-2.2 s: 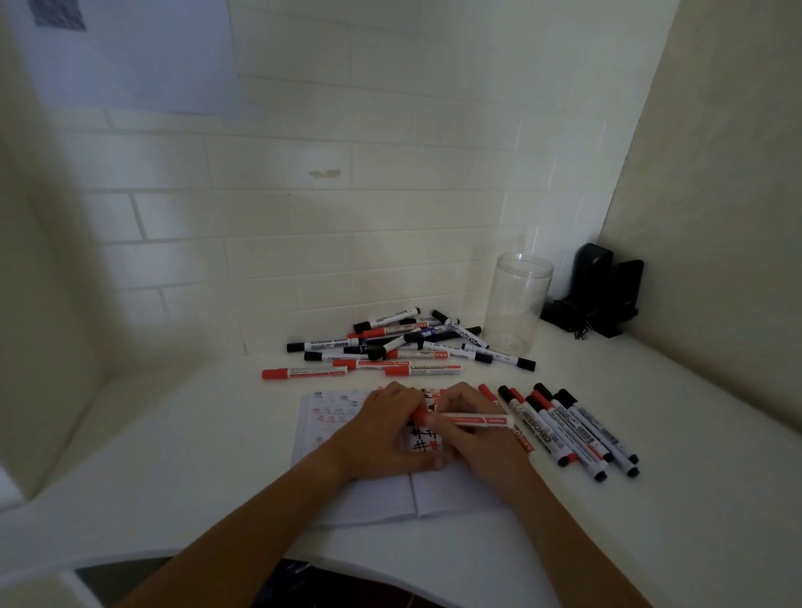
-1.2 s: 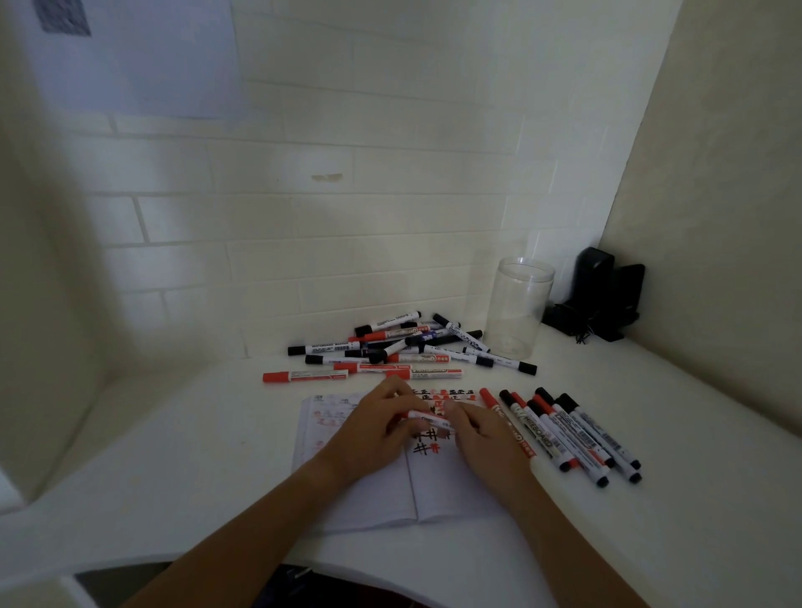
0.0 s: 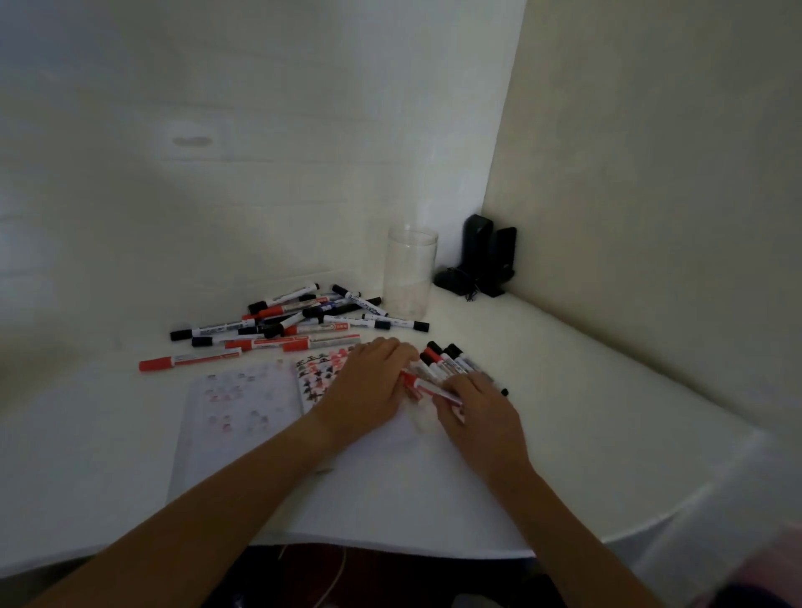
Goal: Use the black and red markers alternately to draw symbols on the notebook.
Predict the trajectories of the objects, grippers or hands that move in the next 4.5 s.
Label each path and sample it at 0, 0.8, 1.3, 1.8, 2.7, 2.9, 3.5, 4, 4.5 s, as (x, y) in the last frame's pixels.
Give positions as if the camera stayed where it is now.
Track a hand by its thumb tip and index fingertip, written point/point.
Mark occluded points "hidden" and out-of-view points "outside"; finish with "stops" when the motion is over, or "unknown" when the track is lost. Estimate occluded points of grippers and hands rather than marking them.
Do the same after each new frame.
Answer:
red-capped white marker: (434, 390) outside hidden hidden hidden hidden hidden hidden hidden
red-capped white marker: (190, 359) (190, 359) (190, 359) (190, 359) (203, 347) (300, 353) (334, 355) (325, 368) (326, 370)
left hand: (399, 374)/(415, 355) (628, 470)/(645, 460) (625, 469)/(641, 460) (487, 396)/(498, 398) (206, 389)/(221, 357) (288, 361)/(309, 342) (299, 358)/(314, 346) (295, 363)/(308, 369) (288, 364)/(304, 363)
right hand: (440, 397)/(445, 393) (680, 603)/(701, 602) (684, 541)/(687, 535) (537, 401)/(535, 393) (324, 369)/(319, 367) (314, 358)/(317, 331) (323, 356)/(319, 346) (312, 366)/(310, 362) (317, 364)/(309, 346)

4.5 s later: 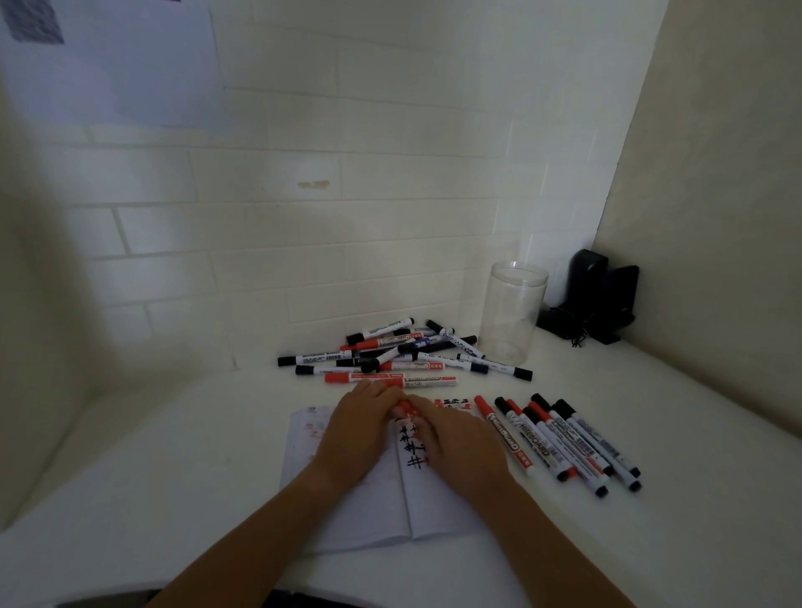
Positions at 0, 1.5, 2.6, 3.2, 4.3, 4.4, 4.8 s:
red-capped white marker: (426, 419) (482, 428) (480, 435) (481, 430) (459, 421) (456, 423) (440, 436)
left hand: (386, 406)/(402, 407) (413, 429)/(405, 420) (417, 433)/(405, 422) (415, 432)/(405, 424) (423, 424)/(426, 412) (424, 425)/(428, 413) (434, 427)/(437, 409)
right hand: (416, 411)/(408, 389) (446, 417)/(462, 429) (451, 438)/(472, 445) (452, 431)/(468, 444) (463, 404)/(438, 411) (456, 408)/(439, 412) (451, 417)/(445, 430)

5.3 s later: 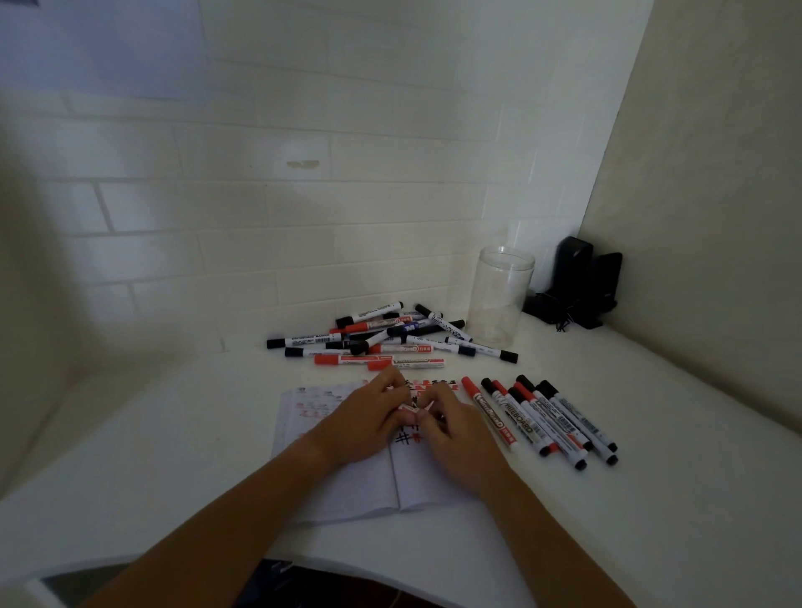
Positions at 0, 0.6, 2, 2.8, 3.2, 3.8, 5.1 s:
red-capped white marker: (424, 412) (420, 401) (501, 404) (530, 433) stops
red-capped white marker: (406, 365) (406, 365) (406, 365) (423, 364) (430, 404) (425, 416) (452, 397)
left hand: (414, 406)/(404, 410) (401, 399)/(413, 381) (381, 374)/(392, 363) (380, 372)/(394, 356) (397, 400)/(412, 395) (398, 403)/(404, 400) (393, 427)/(394, 420)
right hand: (422, 410)/(419, 410) (415, 397)/(410, 394) (490, 425)/(491, 397) (458, 401)/(462, 381) (422, 406)/(420, 391) (415, 411)/(413, 396) (445, 397)/(451, 393)

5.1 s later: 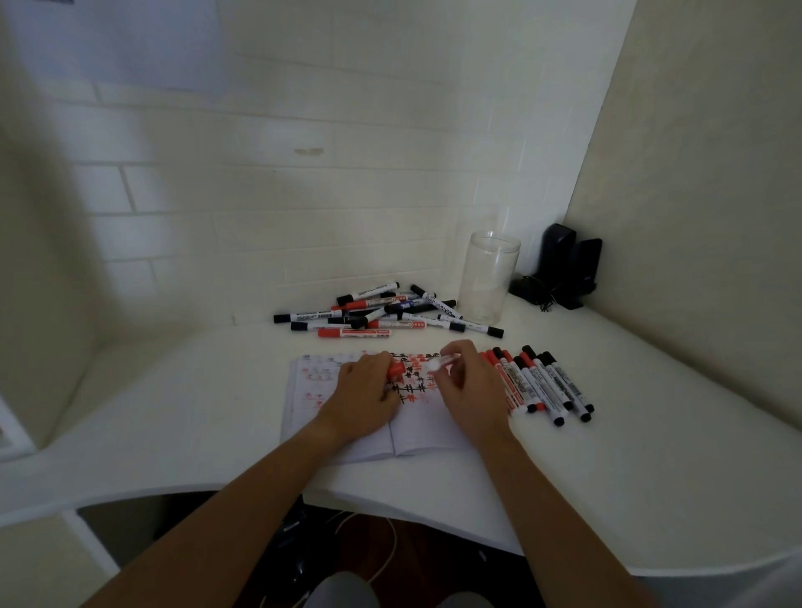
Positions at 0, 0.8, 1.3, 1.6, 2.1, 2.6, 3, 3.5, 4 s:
red-capped white marker: (442, 362) (478, 370) (476, 370) (475, 371) (476, 370) (470, 370) (464, 369) (458, 370) (434, 374)
left hand: (391, 389)/(391, 382) (392, 389)/(389, 384) (395, 392)/(391, 382) (395, 391)/(391, 382) (395, 390)/(392, 383) (401, 378)/(394, 384) (404, 377)/(408, 373) (404, 371)/(408, 367) (406, 375)/(412, 365)
right hand: (437, 363)/(442, 359) (452, 376)/(461, 387) (453, 379)/(463, 390) (451, 378)/(461, 390) (452, 375)/(461, 388) (440, 361)/(452, 372) (448, 359)/(440, 362) (452, 361)/(442, 367) (433, 358)/(422, 369)

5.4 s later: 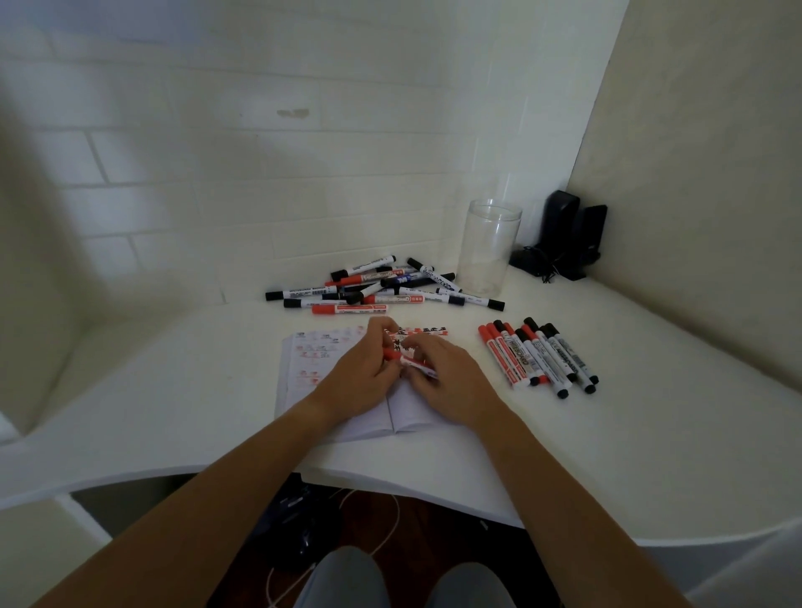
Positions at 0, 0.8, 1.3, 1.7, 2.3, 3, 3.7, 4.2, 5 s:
red-capped white marker: (414, 364) (490, 350) (493, 354) stops
red-capped white marker: (350, 308) (352, 308) (354, 300) (418, 345) (420, 357) (440, 337) (474, 346) (479, 338) (472, 340)
black-capped white marker: (326, 302) (326, 302) (331, 314) (331, 325) stops
left hand: (394, 357)/(399, 332) (331, 325)/(330, 301) (308, 324)/(319, 299) (396, 337)/(400, 340) (402, 342)/(399, 357) (389, 330)/(392, 349) (410, 374)/(397, 359) (415, 384)/(398, 359) (416, 384)/(398, 359)
right hand: (407, 365)/(402, 349) (481, 349)/(478, 347) (474, 351)/(472, 348) (429, 346)/(428, 336) (412, 353)/(411, 345) (437, 330)/(437, 323) (453, 328)/(460, 330) (459, 342)/(464, 357) (450, 347)/(460, 362)

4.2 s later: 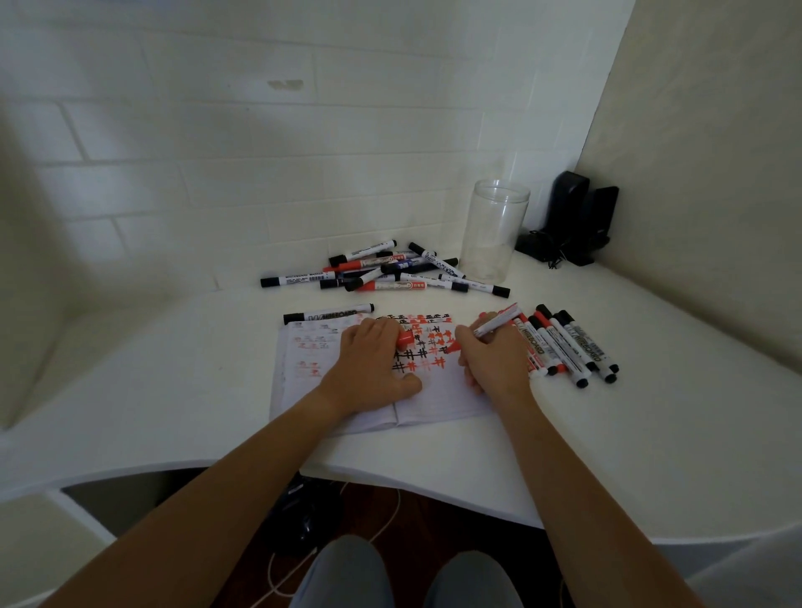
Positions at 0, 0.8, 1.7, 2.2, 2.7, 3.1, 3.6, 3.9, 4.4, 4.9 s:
red-capped white marker: (485, 327) (478, 329) (487, 328) (469, 326) (442, 342) (428, 345) (419, 351) (423, 346) (445, 342) (495, 337)
left hand: (418, 375)/(399, 349) (419, 375)/(400, 348) (415, 374)/(401, 353) (414, 369)/(401, 354) (424, 348)/(425, 339) (423, 351)/(425, 335) (414, 348)/(412, 348) (407, 350)/(413, 333) (390, 352)/(407, 334) (323, 318)/(338, 296)
right hand: (463, 331)/(469, 346) (454, 336)/(465, 351) (461, 336)/(476, 348) (436, 324)/(445, 336) (441, 322)/(426, 335) (453, 317)/(438, 343) (435, 327)/(425, 366) (433, 329)/(434, 352) (441, 340)/(448, 337) (491, 332)/(501, 325)

